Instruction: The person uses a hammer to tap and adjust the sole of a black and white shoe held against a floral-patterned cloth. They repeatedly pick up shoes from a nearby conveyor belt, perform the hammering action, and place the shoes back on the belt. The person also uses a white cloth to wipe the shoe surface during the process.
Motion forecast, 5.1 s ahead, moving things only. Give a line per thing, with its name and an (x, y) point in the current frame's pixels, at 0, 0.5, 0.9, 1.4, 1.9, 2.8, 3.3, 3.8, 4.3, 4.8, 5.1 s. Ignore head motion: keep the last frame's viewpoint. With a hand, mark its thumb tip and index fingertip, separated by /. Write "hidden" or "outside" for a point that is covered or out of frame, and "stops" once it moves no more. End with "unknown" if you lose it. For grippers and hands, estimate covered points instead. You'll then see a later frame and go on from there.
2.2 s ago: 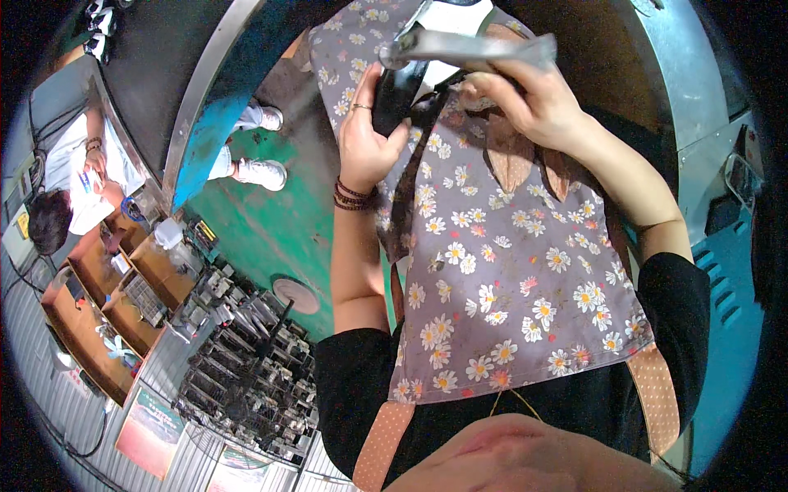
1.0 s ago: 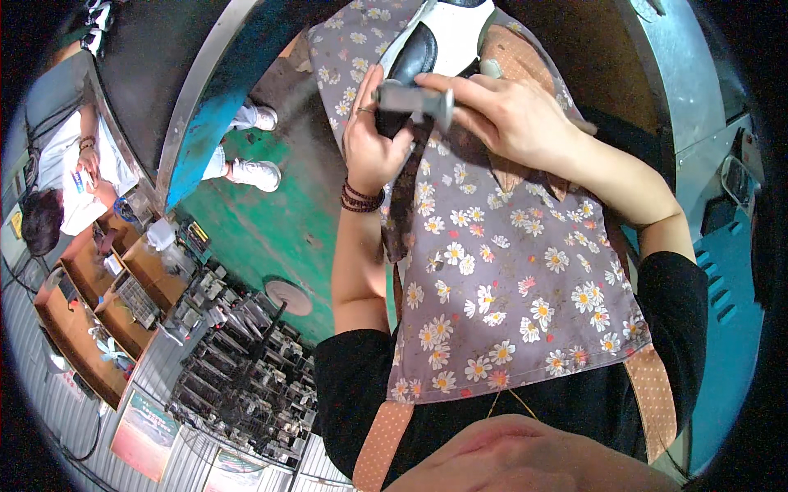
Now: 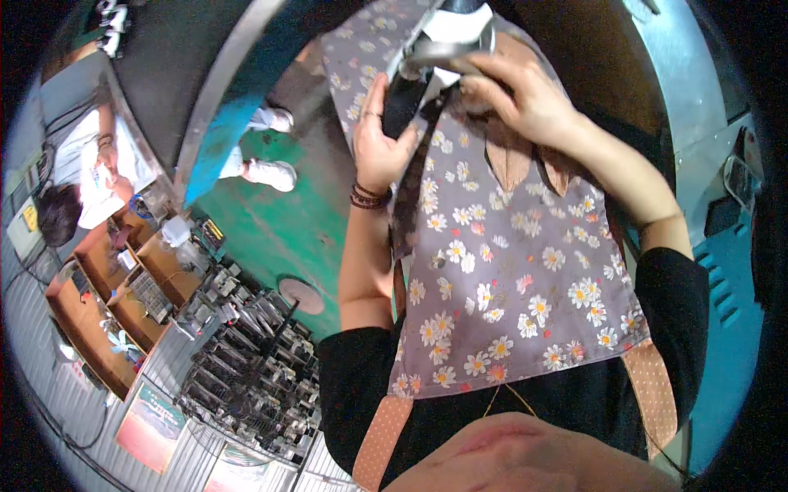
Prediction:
metal hammer with wooden handle: (453, 59) (452, 38) (526, 10) (463, 22) (467, 24) (439, 17) (468, 28) (518, 30) (485, 17) (448, 55) (442, 64)
black and white shoe: (433, 59) (406, 50) (306, 5) (116, 20) outside outside outside outside hidden hidden hidden
black and white shoe: hidden outside outside outside outside (163, 21) (332, 66) (395, 49) (398, 47) (400, 48) (406, 45)
left hand: (410, 124)/(380, 78) (393, 113)/(379, 80) (314, 82)/(320, 46) (117, 41)/(125, 27) outside/(142, 2) (188, 70)/(207, 46) (346, 98)/(335, 59) (405, 100)/(353, 42) (410, 93)/(363, 55) (414, 99)/(367, 56) (419, 98)/(372, 51)
right hand: (468, 85)/(458, 63) (471, 57)/(464, 40) (524, 28)/(524, 14) (469, 40)/(473, 34) (472, 40)/(478, 35) (441, 32)/(448, 22) (473, 54)/(477, 36) (523, 63)/(514, 32) (508, 62)/(498, 22) (484, 94)/(453, 61) (479, 102)/(445, 67)

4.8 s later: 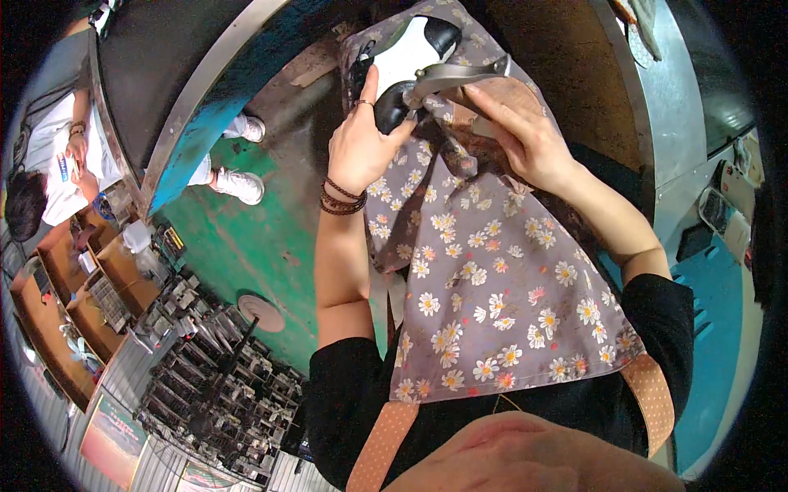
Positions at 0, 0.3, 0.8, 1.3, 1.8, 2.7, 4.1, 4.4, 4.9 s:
metal hammer with wooden handle: (462, 84) (453, 92) (481, 92) (447, 128) (455, 160) (473, 69) (449, 114) (503, 81) (462, 43)
black and white shoe: (404, 66) (410, 64) (410, 60) (409, 74) (405, 76) (403, 74) (412, 68) (422, 89) (456, 78)
left hand: (411, 125)/(365, 70) (416, 125)/(372, 65) (415, 138)/(376, 76) (406, 143)/(377, 76) (414, 154)/(389, 77) (414, 134)/(374, 76) (397, 136)/(369, 76) (375, 124)/(366, 90) (415, 135)/(399, 88)
right hand: (492, 130)/(469, 91) (484, 139)/(458, 97) (492, 136)/(480, 100) (484, 152)/(460, 128) (476, 181)/(436, 156) (501, 119)/(483, 75) (476, 147)/(455, 122) (508, 130)/(503, 97) (512, 99)/(482, 51)

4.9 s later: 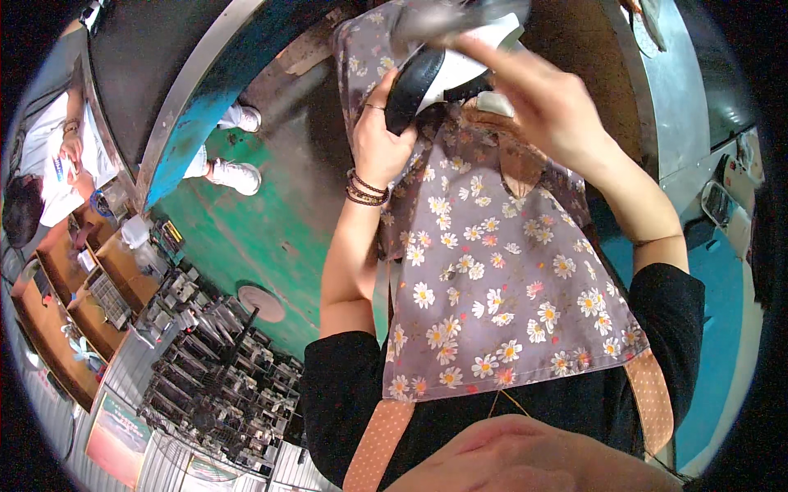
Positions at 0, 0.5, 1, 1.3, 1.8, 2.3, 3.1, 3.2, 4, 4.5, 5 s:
metal hammer with wooden handle: (453, 25) (421, 65) (426, 92) (461, 86) (446, 59) (487, 24) (518, 16) (529, 22) (477, 50) (475, 52) (465, 43)
black and white shoe: (449, 61) (460, 62) (456, 58) (455, 55) (458, 62) (452, 66) (410, 58) (386, 51) hidden hidden hidden
left hand: (410, 122)/(392, 75) (416, 125)/(400, 79) (415, 122)/(399, 81) (410, 123)/(399, 84) (416, 119)/(392, 69) (417, 119)/(391, 72) (382, 132)/(366, 88) (366, 127)/(351, 87) outside unknown
right hand: (507, 81)/(475, 32) (499, 103)/(446, 62) (486, 123)/(434, 84) (493, 120)/(447, 84) (501, 93)/(467, 51) (516, 77)/(491, 30) (522, 53)/(527, 16) (531, 60)/(537, 29) (488, 73)/(490, 61) (484, 72)/(489, 62) (475, 63)/(481, 54)

